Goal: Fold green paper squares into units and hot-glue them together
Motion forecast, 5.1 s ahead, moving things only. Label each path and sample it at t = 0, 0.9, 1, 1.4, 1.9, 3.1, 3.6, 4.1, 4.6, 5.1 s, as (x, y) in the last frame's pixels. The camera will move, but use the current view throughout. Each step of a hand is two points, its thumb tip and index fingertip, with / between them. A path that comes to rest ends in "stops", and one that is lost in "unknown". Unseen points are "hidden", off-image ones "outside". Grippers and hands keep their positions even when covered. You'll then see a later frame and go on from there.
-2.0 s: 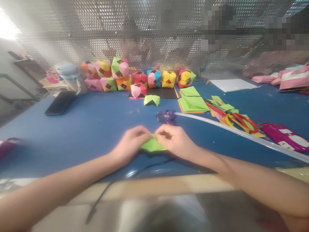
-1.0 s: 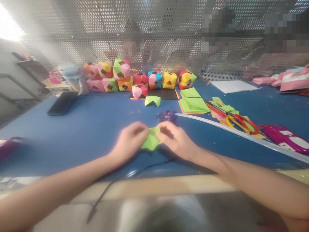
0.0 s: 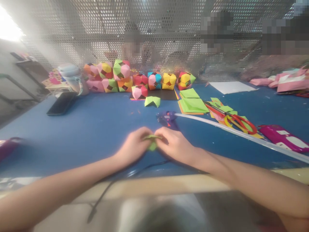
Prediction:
folded green paper unit: (153, 142) (146, 132) (145, 132) (147, 132) (142, 129) (144, 131) stops
blue hot glue gun with long glue stick: (168, 119) (168, 119) (168, 119) (168, 117) hidden (163, 133) (165, 131) stops
left hand: (151, 140)/(154, 140) (145, 131)/(145, 129) (145, 131)/(145, 128) (146, 130)/(145, 129) (142, 129)/(142, 128) (143, 131)/(144, 131) (142, 130)/(143, 131) stops
right hand: (158, 139)/(155, 140) (169, 136)/(176, 140) (173, 135)/(186, 139) (165, 121)/(164, 123) unknown

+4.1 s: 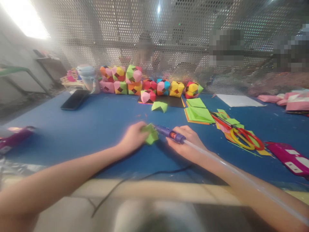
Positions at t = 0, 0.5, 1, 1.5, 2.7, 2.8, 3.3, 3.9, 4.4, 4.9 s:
folded green paper unit: (150, 133) (150, 134) (150, 134) (150, 134) (150, 131) (150, 130) (151, 133) (161, 147) (160, 145) (160, 149)
blue hot glue gun with long glue stick: (173, 135) (172, 136) (172, 135) (172, 135) (176, 127) stops
left hand: (147, 132)/(149, 133) (146, 133)/(149, 133) (146, 132)/(148, 133) (147, 132)/(148, 133) (149, 131)/(148, 131) (150, 132)/(149, 130) (154, 134)/(152, 133) (161, 143)/(159, 143) (157, 138)/(157, 141) (161, 139)/(159, 142)
right hand: (169, 138)/(173, 141) (168, 139)/(172, 141) (169, 139)/(172, 141) (169, 138)/(173, 140) (170, 132)/(171, 131) (171, 130)/(169, 128) (174, 149)/(187, 156) (164, 141)/(167, 142) (163, 141)/(162, 140) (168, 143)/(163, 147)

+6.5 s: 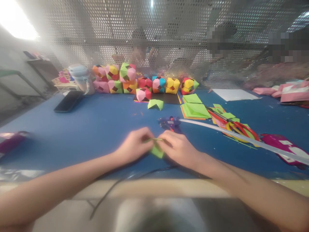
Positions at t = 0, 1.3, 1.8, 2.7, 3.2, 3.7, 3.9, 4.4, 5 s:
folded green paper unit: (157, 148) (147, 132) (143, 129) (145, 131) stops
blue hot glue gun with long glue stick: (170, 123) (170, 123) (172, 120) (167, 130) (166, 130) (166, 131) (168, 131) (172, 123) (171, 128)
left hand: (153, 142)/(153, 143) (149, 127)/(150, 131) (145, 124)/(144, 128) (145, 127)/(142, 132) (145, 127)/(141, 133) (145, 127)/(142, 132) (145, 127)/(144, 132) (144, 127)/(143, 131) (146, 128)/(146, 132)
right hand: (159, 142)/(159, 146) (176, 136)/(188, 141) (170, 128)/(167, 125) (163, 135)/(170, 138) (164, 136)/(170, 138) (164, 136)/(171, 138) (164, 136)/(171, 138) (169, 129)/(167, 129) (166, 134)/(167, 136)

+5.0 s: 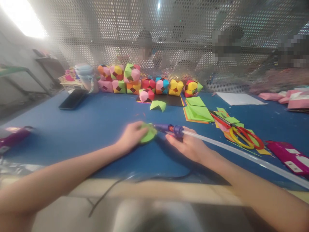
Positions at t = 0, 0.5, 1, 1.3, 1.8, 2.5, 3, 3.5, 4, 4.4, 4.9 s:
folded green paper unit: (148, 133) (148, 132) (148, 133) (149, 134) (156, 143) (155, 145) (156, 149) (156, 152) (156, 152) (158, 152) (157, 150)
left hand: (148, 129)/(148, 132) (147, 129)/(147, 132) (149, 128)/(148, 133) (150, 129)/(149, 134) (156, 134)/(156, 137) (155, 135)/(155, 139) (158, 139)/(157, 142) (157, 144)/(157, 146) (155, 144)/(157, 146) (159, 142)/(158, 146) (157, 141)/(158, 144)
right hand: (168, 136)/(168, 137) (169, 134)/(169, 135) (172, 129)/(177, 135) (172, 143)/(183, 150) (161, 138)/(163, 138) (164, 140)/(159, 143) (162, 141)/(163, 147) (163, 143)/(165, 150) (161, 143)/(164, 150) (163, 143)/(168, 152) (163, 142)/(167, 151)

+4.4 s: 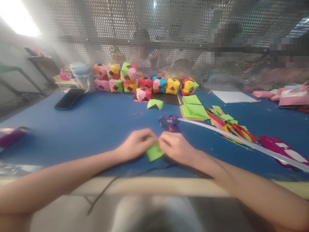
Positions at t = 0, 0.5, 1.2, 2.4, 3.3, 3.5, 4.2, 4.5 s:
folded green paper unit: (154, 150) (153, 147) (152, 143) (155, 162) (156, 157) (154, 148) (147, 144) (144, 134)
blue hot glue gun with long glue stick: (169, 122) (169, 122) (169, 122) (101, 105) (106, 104) (101, 100) (98, 102) (98, 102)
left hand: (155, 139)/(155, 144) (154, 139)/(155, 141) (151, 135)/(152, 138) (142, 155)/(146, 158) (148, 151)/(152, 151) (143, 141)/(147, 140) (138, 135)/(142, 135) (136, 127)/(140, 129)
right hand: (160, 140)/(164, 149) (160, 140)/(164, 148) (172, 130)/(177, 133) (102, 113)/(107, 112) (106, 107)/(109, 113) (100, 105)/(103, 112) (101, 111)/(104, 111) (133, 118)/(137, 126)

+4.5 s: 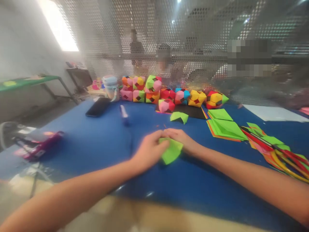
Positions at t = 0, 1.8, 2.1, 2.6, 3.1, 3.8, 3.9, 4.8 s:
folded green paper unit: (170, 150) (174, 119) stops
green paper square: hidden (226, 123) (228, 120) (206, 132) (206, 138) (201, 141) (202, 141) (206, 142)
left hand: (167, 143)/(170, 146) (181, 117)/(182, 116) (200, 136)/(203, 136) (194, 129)/(193, 128) (193, 130)/(194, 128) (185, 132)/(191, 136) (186, 132)/(190, 136) (196, 139)/(191, 137)
right hand: (162, 132)/(164, 141) (222, 128)/(220, 124) (229, 124)/(225, 127) (213, 149)/(209, 143) (214, 131)/(213, 132) (211, 145)/(208, 148) (211, 146)/(209, 149) (215, 151)/(213, 154)

